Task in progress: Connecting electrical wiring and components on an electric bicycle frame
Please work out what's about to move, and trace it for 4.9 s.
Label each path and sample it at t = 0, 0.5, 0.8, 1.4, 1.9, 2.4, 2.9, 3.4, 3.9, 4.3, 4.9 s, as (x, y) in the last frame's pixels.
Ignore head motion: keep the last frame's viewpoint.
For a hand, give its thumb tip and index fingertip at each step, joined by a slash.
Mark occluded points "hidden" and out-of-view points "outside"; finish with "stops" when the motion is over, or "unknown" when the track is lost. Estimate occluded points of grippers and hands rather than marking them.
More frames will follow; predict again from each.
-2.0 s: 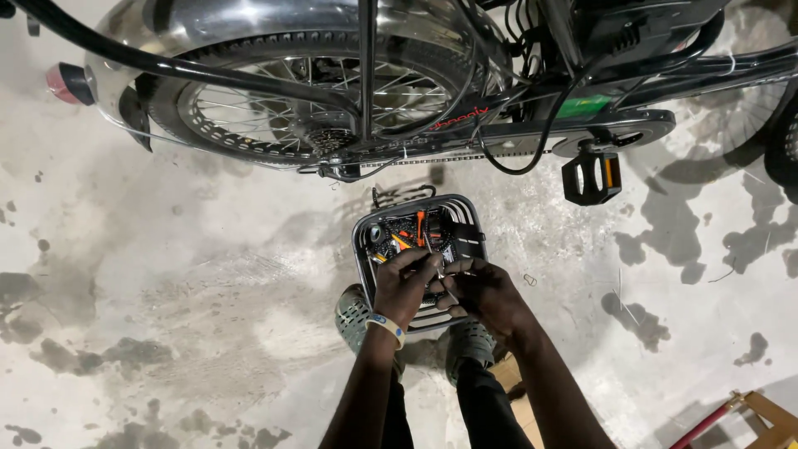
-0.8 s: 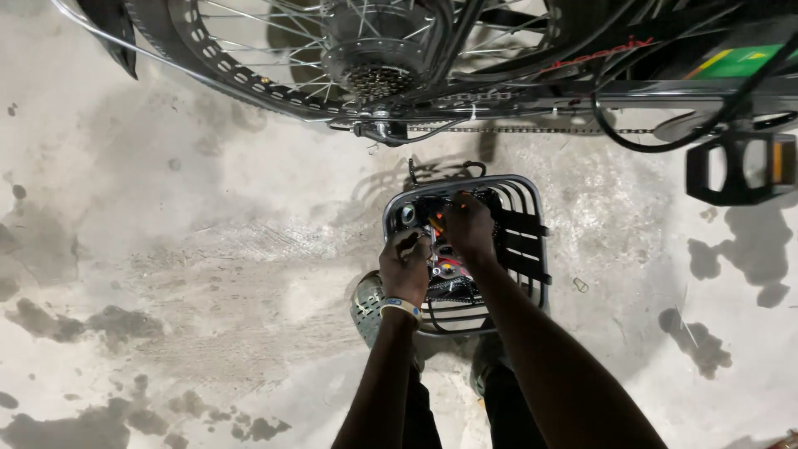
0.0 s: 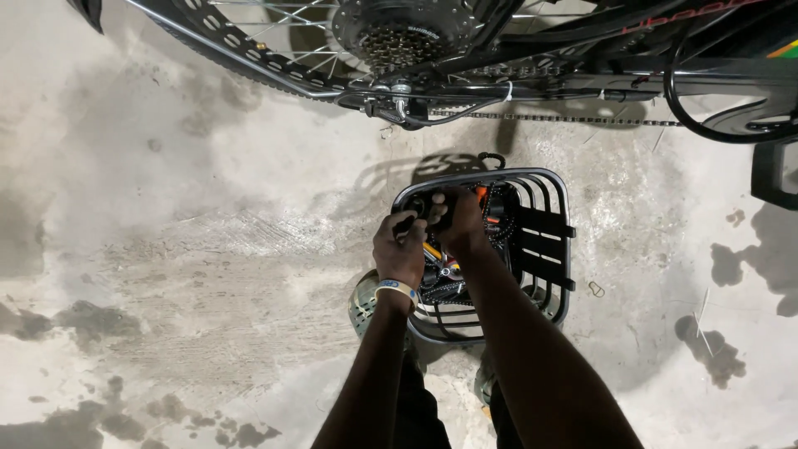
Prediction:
white zip tie: hidden hidden (471, 235) (635, 297) hidden hidden hidden hidden hidden hidden hidden
black power cable with plug: (723, 137) (723, 137) (723, 137) (723, 137) (723, 137) (723, 137) (685, 37) outside outside stops
left hand: (417, 220)/(412, 212) (424, 221)/(423, 211) (456, 254)/(457, 249) (594, 365)/(603, 355) outside outside outside outside unknown
right hand: (440, 188)/(441, 190) (427, 240)/(432, 234) (461, 300)/(460, 298) (657, 338)/(632, 335) unknown

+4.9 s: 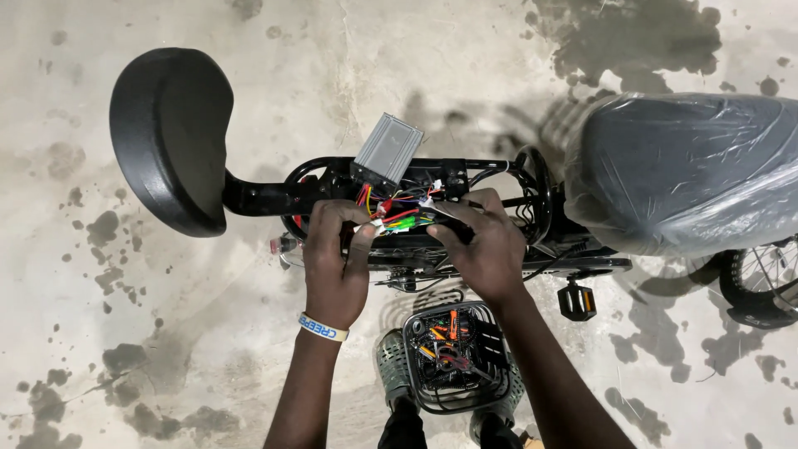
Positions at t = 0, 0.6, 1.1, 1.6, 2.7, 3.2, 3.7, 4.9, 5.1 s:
white zip tie: (439, 210) (422, 215) (405, 227) (467, 270) (473, 268) hidden hidden hidden (523, 293)
silver controller box with colored wires: (388, 151) (399, 160) (396, 163) stops
black power cable with plug: (530, 277) hidden hidden (455, 264) (478, 264) (483, 263) (506, 273) (515, 276) (533, 279)
left hand: (367, 218)/(367, 220) (393, 235)/(384, 227) (407, 248)/(394, 229) (396, 247)/(389, 249) (385, 213)/(384, 218) (379, 240)/(382, 237) (388, 248)/(398, 224) (496, 246)/(508, 242) (489, 268)/(506, 264)
right hand: (435, 223)/(442, 206) (402, 227)/(407, 205) (409, 233)/(399, 218) (478, 261)/(470, 266) (498, 256)/(504, 261) (497, 253)/(504, 253) (516, 276)/(513, 269) (517, 270)/(518, 274) (532, 283)/(524, 288)

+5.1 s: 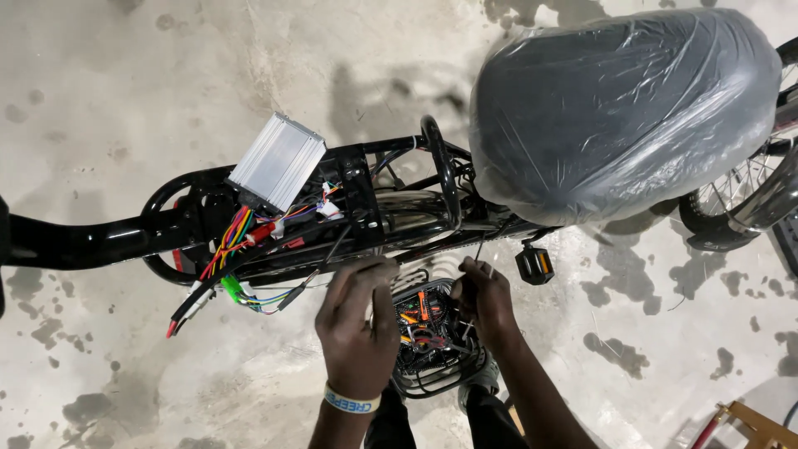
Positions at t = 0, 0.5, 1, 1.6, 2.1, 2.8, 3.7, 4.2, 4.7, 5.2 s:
white zip tie: (459, 277) (466, 296) (540, 268) (510, 234) (560, 232) hidden hidden hidden hidden hidden
black power cable with plug: (478, 253) (478, 260) (451, 238) (466, 242) (490, 240) (496, 238) (500, 237) (498, 243) (498, 242) (518, 229)
left hand: (379, 277)/(396, 269) (466, 280)/(470, 290) (444, 232)/(446, 231) (437, 236)/(432, 230) (445, 260)/(439, 249) (456, 234)/(463, 252) (479, 218)/(482, 241) (479, 210)/(479, 223) (515, 265)/(498, 236) (535, 242)/(542, 217)
right hand: (467, 264)/(460, 271) (454, 304)/(451, 320) (497, 265)/(502, 264) (499, 236)/(498, 237) (534, 220)/(535, 220) (535, 215)/(533, 215) (522, 219)/(522, 217) (518, 222)/(521, 219) (529, 227)/(532, 221) (518, 220)/(524, 213)

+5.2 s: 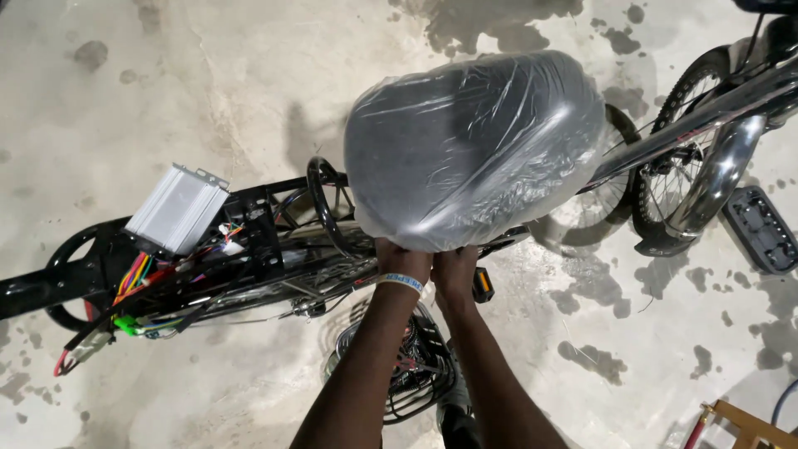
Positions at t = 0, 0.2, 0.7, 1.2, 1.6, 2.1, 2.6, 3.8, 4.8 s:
white zip tie: hidden hidden hidden hidden (434, 306) (422, 321) (424, 281) (401, 272) (417, 327)
black power cable with plug: (430, 256) (433, 257) (437, 263) (431, 318) (404, 303) (407, 295) (397, 269) (376, 279) (371, 316)
left hand: (442, 268)/(447, 243) (438, 253)/(441, 233) (413, 235)/(417, 227) (418, 243)/(424, 247) (392, 317)/(398, 306) (364, 337)/(375, 325) (373, 276)/(370, 263) (368, 267)/(375, 272) (381, 368)/(390, 357)
right hand: (434, 246)/(439, 239) (434, 250)/(439, 243) (443, 257)/(448, 247) (455, 287)/(459, 301) (401, 318)/(400, 318) (404, 305)/(416, 312) (425, 290)/(423, 280) (381, 279)/(392, 263) (394, 319)/(403, 343)

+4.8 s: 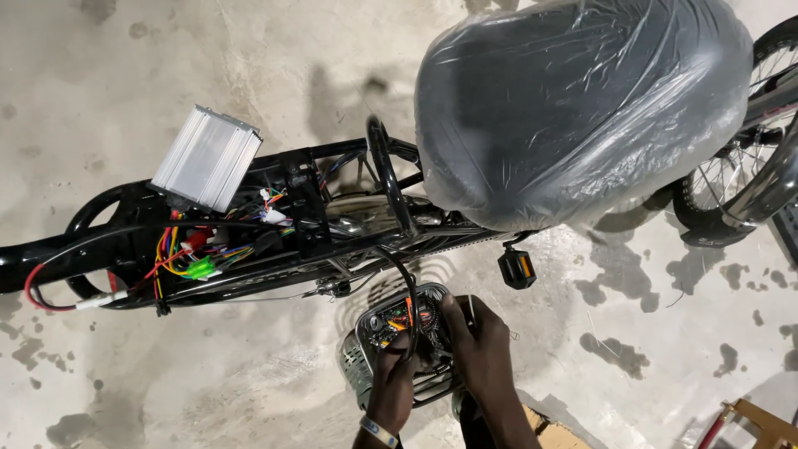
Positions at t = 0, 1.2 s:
white zip tie: (473, 312) (585, 251)
left hand: (420, 354)/(430, 342) (508, 256)/(507, 233)
right hand: (447, 302)/(454, 329) (556, 233)/(556, 215)

